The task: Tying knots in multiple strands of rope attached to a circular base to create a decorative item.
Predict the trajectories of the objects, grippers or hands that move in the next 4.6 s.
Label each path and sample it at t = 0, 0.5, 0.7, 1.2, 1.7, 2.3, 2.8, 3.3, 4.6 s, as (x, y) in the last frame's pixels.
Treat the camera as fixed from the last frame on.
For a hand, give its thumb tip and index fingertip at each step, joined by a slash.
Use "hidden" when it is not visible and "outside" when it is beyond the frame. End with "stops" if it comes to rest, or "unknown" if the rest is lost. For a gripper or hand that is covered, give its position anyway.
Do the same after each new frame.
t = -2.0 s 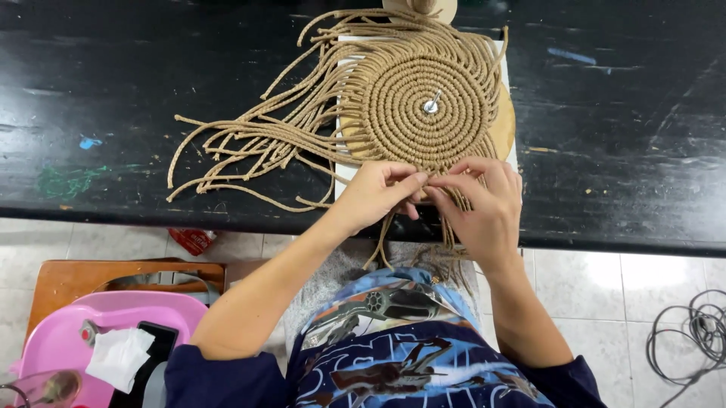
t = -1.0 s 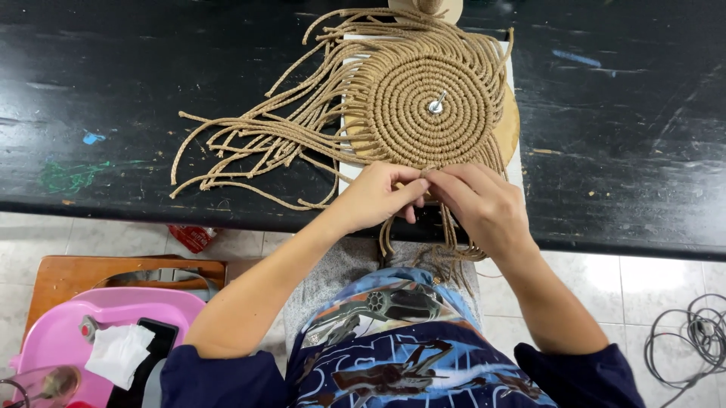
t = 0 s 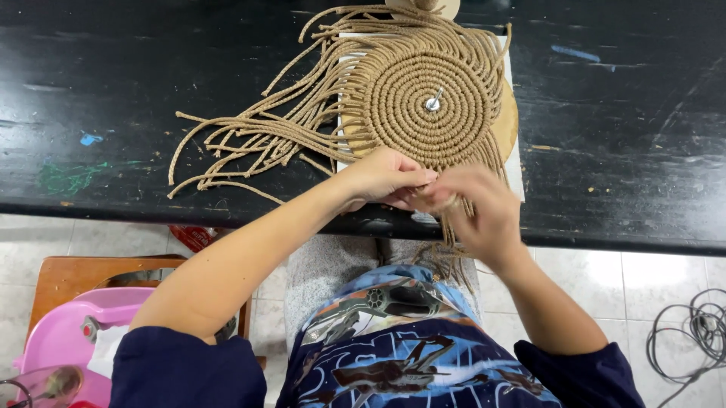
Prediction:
tan rope strands: (420, 195) (414, 208) (414, 208) (411, 213) (406, 207) (409, 213) (419, 210) (414, 213) (406, 208)
left hand: (435, 175)/(434, 190) (428, 197)/(438, 183) (428, 198)/(437, 185) (429, 195)/(436, 185) (427, 189)/(432, 180) (437, 195)/(436, 192) (437, 191)/(437, 190) (435, 184)/(437, 182) (418, 165)/(414, 159)
right hand: (432, 195)/(428, 192) (408, 238)/(408, 221) (404, 226)/(391, 224) (391, 251)/(375, 262) (436, 198)/(441, 179) (439, 192)/(435, 182) (410, 219)/(402, 236) (432, 199)/(447, 184) (465, 168)/(466, 166)

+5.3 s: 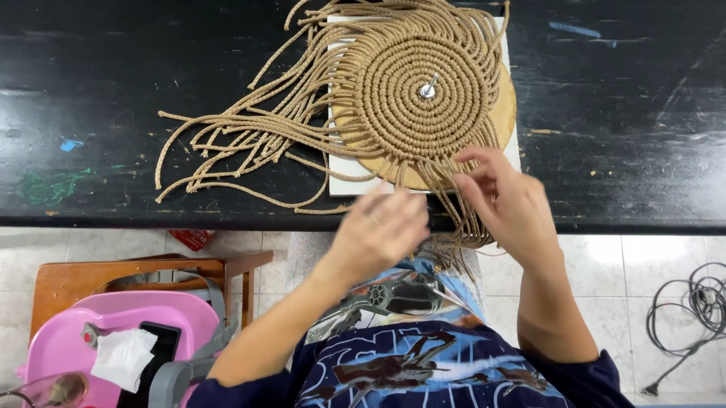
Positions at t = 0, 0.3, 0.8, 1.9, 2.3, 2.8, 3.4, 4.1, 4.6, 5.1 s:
tan rope strands: (399, 181) (387, 182) (389, 192) stops
tan rope strand: (442, 198) (438, 193) (440, 191) (443, 179) (436, 189) (432, 196) (430, 172) (427, 166) (436, 180) (435, 173)
left hand: (425, 220)/(423, 204) (401, 229)/(381, 211) (429, 227)/(428, 198) (437, 182)/(430, 177) (433, 193)/(427, 184) (405, 248)/(380, 228) (408, 166)/(410, 159) (390, 202)/(382, 208) (436, 149)/(437, 147) (433, 162)/(431, 156)
right hand: (456, 182)/(457, 162) (439, 210)/(453, 206) (441, 207)/(449, 207) (448, 173)/(449, 168) (442, 191)/(443, 186) (440, 183)/(444, 188) (444, 182)/(447, 158) (426, 157)/(430, 155) (451, 161)/(445, 153) (436, 171)/(438, 163)

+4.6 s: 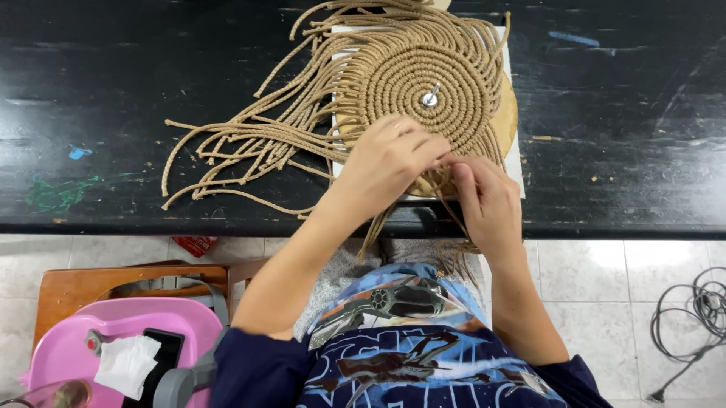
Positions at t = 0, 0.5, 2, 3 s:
tan rope strand: (438, 185) (437, 178) (422, 171) (425, 166)
left hand: (438, 155)/(439, 153) (435, 167)/(433, 161) (397, 174)/(390, 166) (426, 168)/(410, 157)
right hand: (453, 166)/(447, 158) (438, 176)/(440, 168) (436, 171)/(443, 158) (431, 168)/(442, 166)

